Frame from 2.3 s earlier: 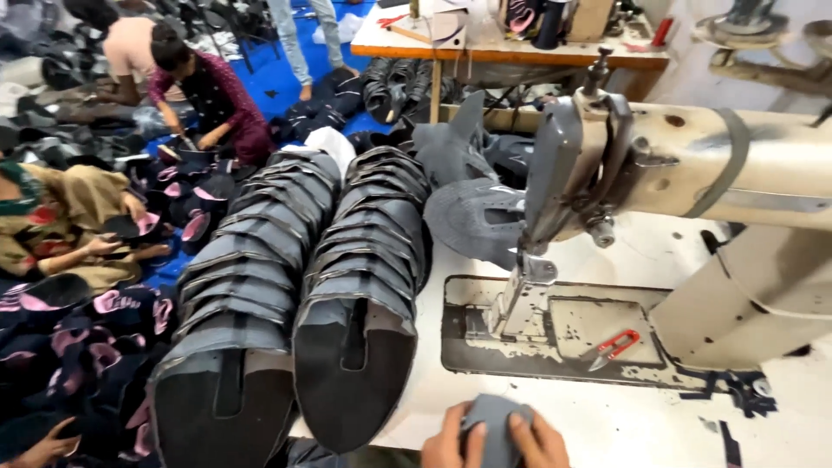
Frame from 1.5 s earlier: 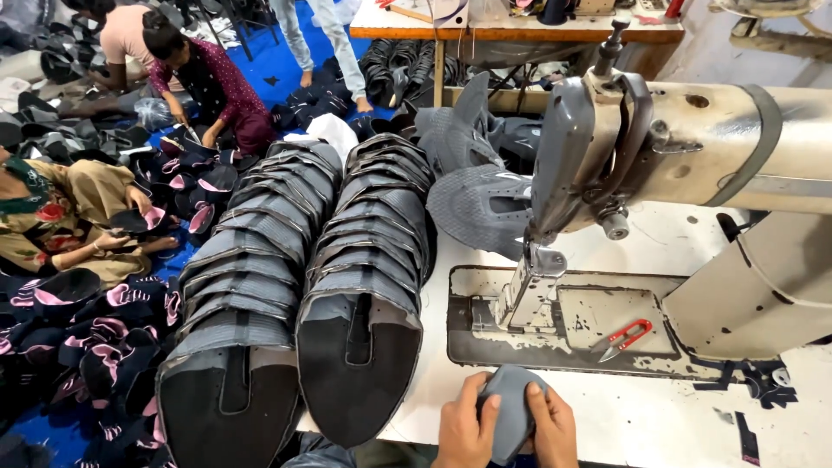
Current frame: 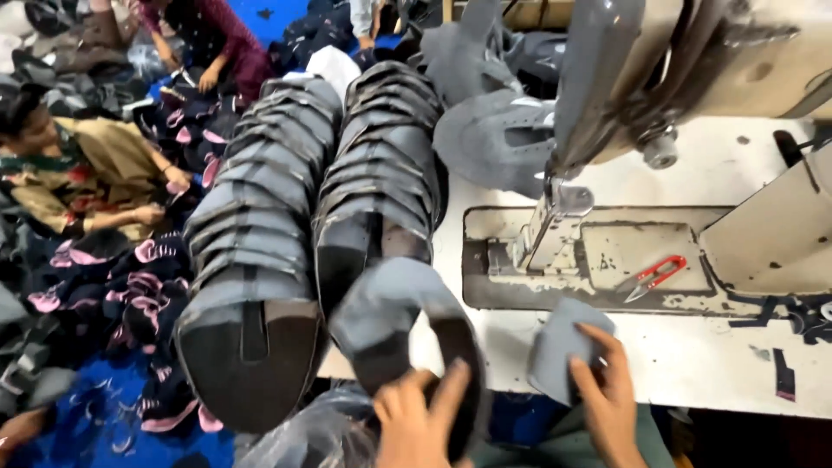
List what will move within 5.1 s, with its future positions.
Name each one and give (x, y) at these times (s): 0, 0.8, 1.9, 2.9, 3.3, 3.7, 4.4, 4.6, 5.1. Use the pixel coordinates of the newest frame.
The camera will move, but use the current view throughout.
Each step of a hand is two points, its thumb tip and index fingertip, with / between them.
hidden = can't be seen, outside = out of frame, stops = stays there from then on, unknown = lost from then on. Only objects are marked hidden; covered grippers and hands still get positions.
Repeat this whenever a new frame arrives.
grey and black shoe upper: (410, 351) (474, 326) (474, 335) (484, 332) (481, 346) (483, 335) stops
grey shoe tongue: (567, 348) (559, 335) (567, 335) (626, 380) (561, 361) (582, 363) (483, 323) stops
left hand: (464, 437)/(461, 358) (500, 386)/(507, 370) (502, 371)/(503, 358) (483, 427)/(493, 375) (487, 432)/(498, 374) (482, 398)/(493, 363) (483, 430)/(493, 371) stops
right hand: (573, 357)/(581, 326) (579, 346)/(578, 315) (574, 335)/(570, 310) (618, 393)/(630, 358) (568, 376)/(574, 341) (582, 378)/(587, 345) (491, 343)/(484, 305) (489, 334)/(486, 299) (481, 339)/(483, 301)

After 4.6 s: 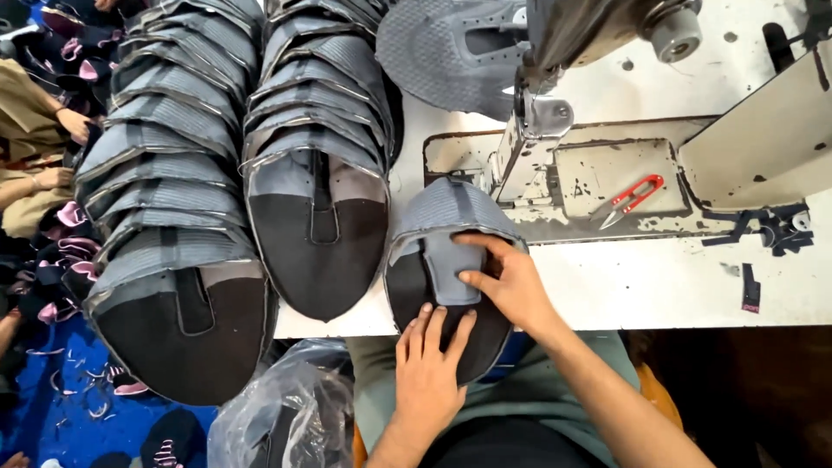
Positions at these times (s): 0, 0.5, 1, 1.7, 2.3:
grey and black shoe upper: (452, 277) (452, 278) (453, 277) (460, 263) (548, 299)
grey shoe tongue: (454, 268) (450, 268) (449, 262) (460, 259) (579, 299)
left hand: (461, 377)/(470, 315) (460, 372)/(470, 312) (465, 376)/(461, 301) (439, 358)/(449, 312) (461, 320)/(486, 288)
right hand: (464, 279)/(458, 241) (455, 286)/(454, 244) (458, 285)/(454, 246) (537, 321)/(551, 280) (614, 325)/(672, 221)

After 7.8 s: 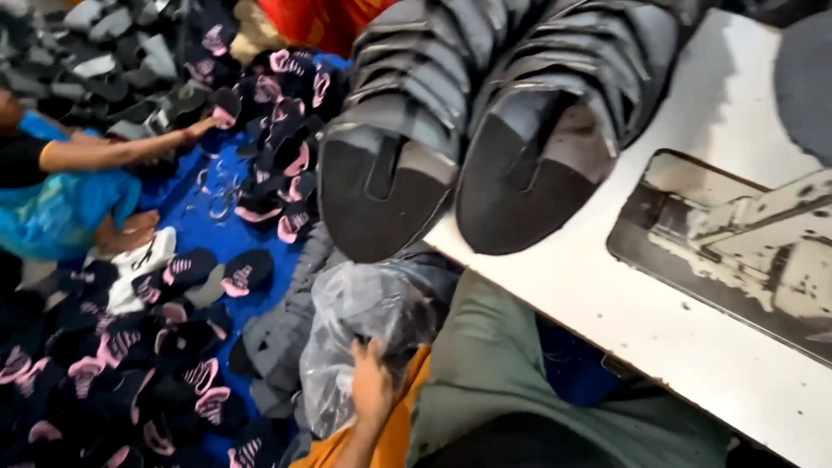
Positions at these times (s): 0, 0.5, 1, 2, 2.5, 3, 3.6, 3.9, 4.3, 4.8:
clear plastic bag of shoe tongues: (364, 331) (298, 305) (323, 369) (350, 349) (357, 351) (365, 335) (484, 283) stops
black shoe tongue with white logo: hidden hidden hidden hidden hidden hidden (614, 314) (814, 328) outside outside
grey shoe tongue: hidden hidden hidden hidden hidden (470, 319) (635, 213) (635, 213) (630, 203) (720, 351)
grey shoe tongue: hidden hidden hidden hidden hidden hidden (586, 248) (600, 264) (622, 267) (611, 267)
left hand: (376, 363)/(368, 338) (232, 301)/(233, 304) (434, 380)/(430, 335) (378, 296)/(390, 271) (366, 331)/(366, 307) (471, 308)/(462, 269) (585, 293)/(567, 244) (583, 298)/(577, 249) (604, 246)/(628, 224) (614, 325)/(635, 295)

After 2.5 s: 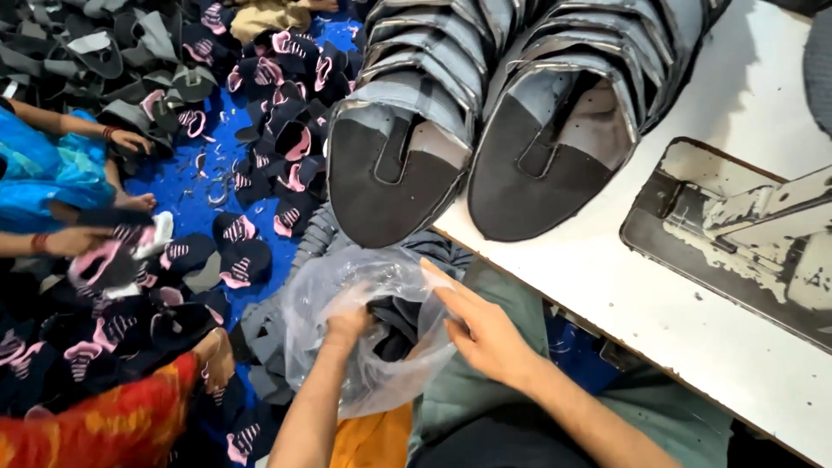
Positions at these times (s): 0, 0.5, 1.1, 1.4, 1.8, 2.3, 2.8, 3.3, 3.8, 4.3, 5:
clear plastic bag of shoe tongues: (370, 331) (394, 314) (520, 262) stops
black shoe tongue with white logo: hidden hidden (641, 301) outside outside stops
grey shoe tongue: hidden (491, 302) (663, 200) (663, 200) (660, 189) (734, 343) (718, 326) (673, 314) outside outside (805, 356)
grey shoe tongue: hidden hidden (609, 234) (624, 251) (646, 255) (630, 256) (622, 262) (726, 306) outside stops
grey shoe tongue: hidden hidden hidden hidden hidden (649, 182) (649, 182) (649, 182) (682, 249) outside outside
grey and black shoe upper: (551, 146) (551, 146) (551, 146) (551, 146) (551, 146) (551, 146) (551, 146) (551, 146) (551, 146) (551, 146) (664, 225)
left hand: (367, 312)/(367, 288) (490, 291)/(482, 251) (606, 281)/(590, 230) (605, 285)/(603, 234) (628, 233)/(656, 210) (635, 313)/(659, 284) (509, 264)/(507, 230) (593, 254)/(605, 194) (659, 283)/(699, 260) (643, 258)/(660, 206) (650, 341)/(657, 268)
right hand: (452, 328)/(430, 285) (503, 325)/(499, 291) (632, 340)/(622, 327) (819, 348)/(816, 336) (823, 376)/(809, 358) (756, 355)/(756, 334) (727, 336)/(730, 319) (693, 322)/(707, 293) outside outside (813, 371)/outside

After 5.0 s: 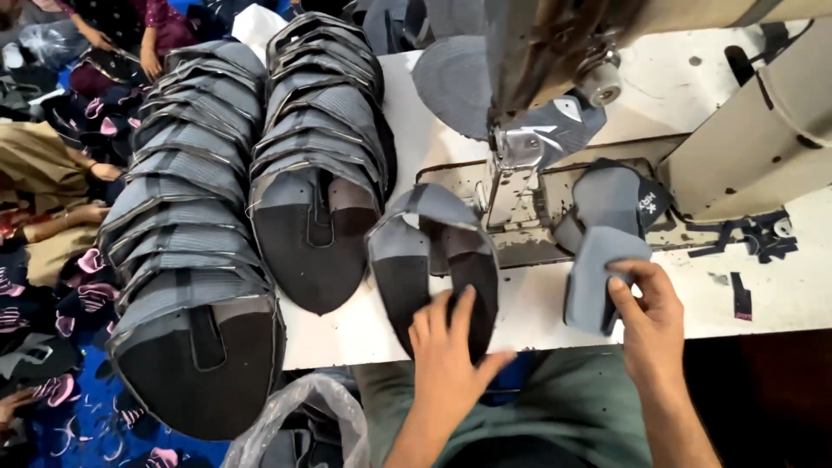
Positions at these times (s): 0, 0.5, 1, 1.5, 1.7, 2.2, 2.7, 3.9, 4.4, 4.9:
grey shoe tongue: (603, 278) (452, 285) (443, 281) (441, 278) (443, 278) (453, 276) (533, 329) (555, 150) stops
grey and black shoe upper: (433, 273) (440, 285) (445, 291) (446, 290) (450, 292) (434, 310) (510, 327) (530, 178) (545, 167) (544, 176)
left hand: (500, 352)/(463, 296) (471, 384)/(472, 331) (467, 384)/(470, 333) (471, 386)/(457, 316) (471, 387)/(461, 315) (421, 362)/(420, 335) (437, 351)/(453, 324) (462, 200)/(464, 178) (497, 192)/(468, 166) (495, 187)/(467, 159)
right hand: (615, 285)/(628, 264) (464, 302)/(462, 265) (453, 297)/(447, 264) (454, 296)/(448, 266) (461, 296)/(454, 272) (503, 341)/(524, 275) (562, 348)/(589, 249) (589, 164)/(616, 85) unknown

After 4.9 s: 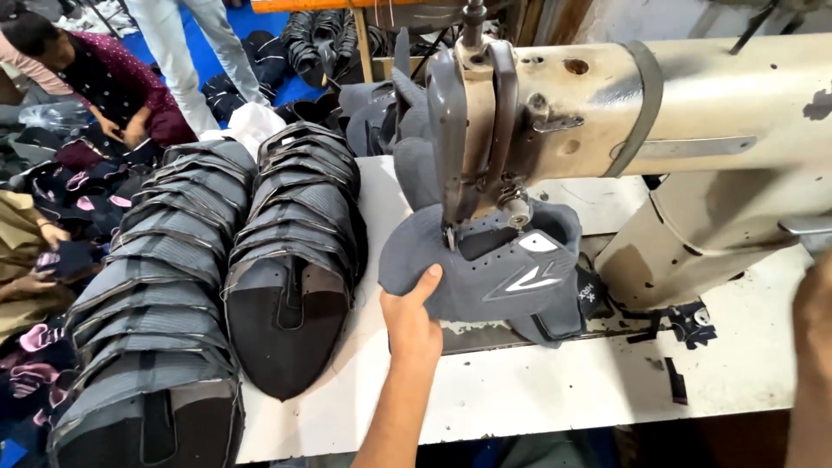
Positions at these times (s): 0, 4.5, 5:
grey shoe tongue: (556, 316) (556, 316) (563, 281)
grey and black shoe upper: (477, 263) (433, 195) (433, 195)
left hand: (438, 270)/(417, 245) (365, 336)/(328, 305) (372, 332)/(340, 303)

